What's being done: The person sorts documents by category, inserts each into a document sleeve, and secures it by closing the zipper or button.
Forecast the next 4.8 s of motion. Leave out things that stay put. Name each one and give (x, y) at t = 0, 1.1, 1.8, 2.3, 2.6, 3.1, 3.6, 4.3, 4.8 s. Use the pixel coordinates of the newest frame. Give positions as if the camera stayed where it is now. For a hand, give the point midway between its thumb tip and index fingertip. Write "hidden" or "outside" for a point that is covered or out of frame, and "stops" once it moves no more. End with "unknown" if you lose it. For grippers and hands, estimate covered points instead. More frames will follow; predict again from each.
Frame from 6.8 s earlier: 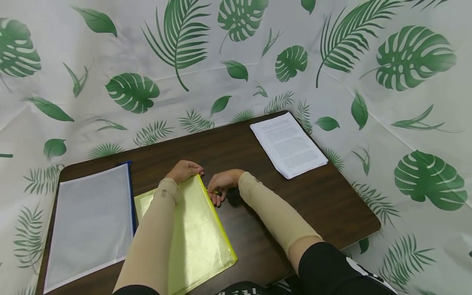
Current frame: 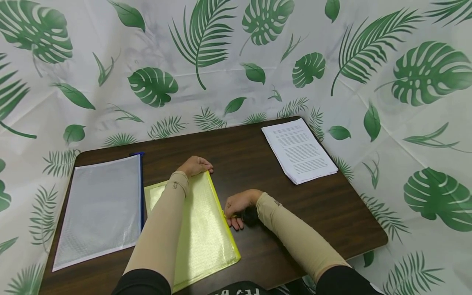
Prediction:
right hand: (231, 222) (231, 223) (235, 231) (235, 231) (234, 231) (235, 231) (239, 240) (239, 240) (242, 249)

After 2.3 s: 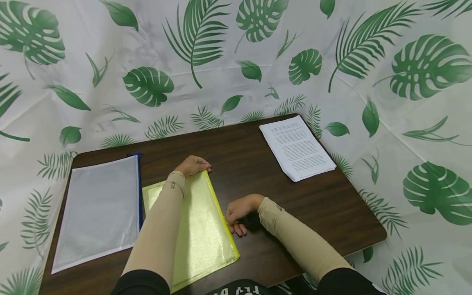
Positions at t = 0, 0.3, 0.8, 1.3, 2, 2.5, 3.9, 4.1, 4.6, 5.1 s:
right hand: (233, 229) (233, 229) (234, 229) (237, 239) (238, 239) (241, 247) (244, 253) (245, 256) (245, 257) (247, 262)

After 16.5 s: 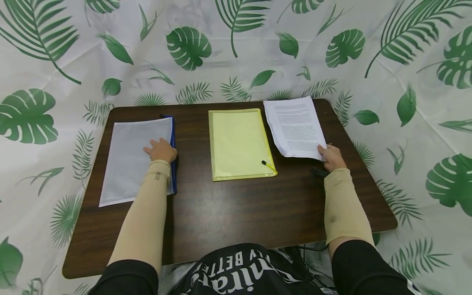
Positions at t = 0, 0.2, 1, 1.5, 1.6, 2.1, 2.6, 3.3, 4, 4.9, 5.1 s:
stack of printed papers: (294, 128) (294, 128) (293, 128) (292, 126) (293, 125) (293, 125) (293, 125) (293, 124) (286, 126) stops
right hand: (320, 145) (320, 145) (318, 145) (317, 144) (317, 144) (318, 145) (318, 145) (318, 144) (314, 145) stops

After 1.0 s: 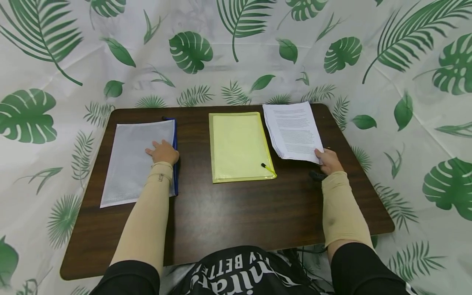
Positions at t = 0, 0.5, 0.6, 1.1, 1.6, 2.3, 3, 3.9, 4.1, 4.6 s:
clear sleeve with blue zipper: (142, 161) (144, 162) (143, 162) (144, 163) (146, 162) (147, 163) (148, 163) (149, 163) (149, 162) (154, 162)
stack of printed papers: (292, 131) (291, 129) (292, 128) (292, 128) (292, 129) (292, 128) (285, 130) stops

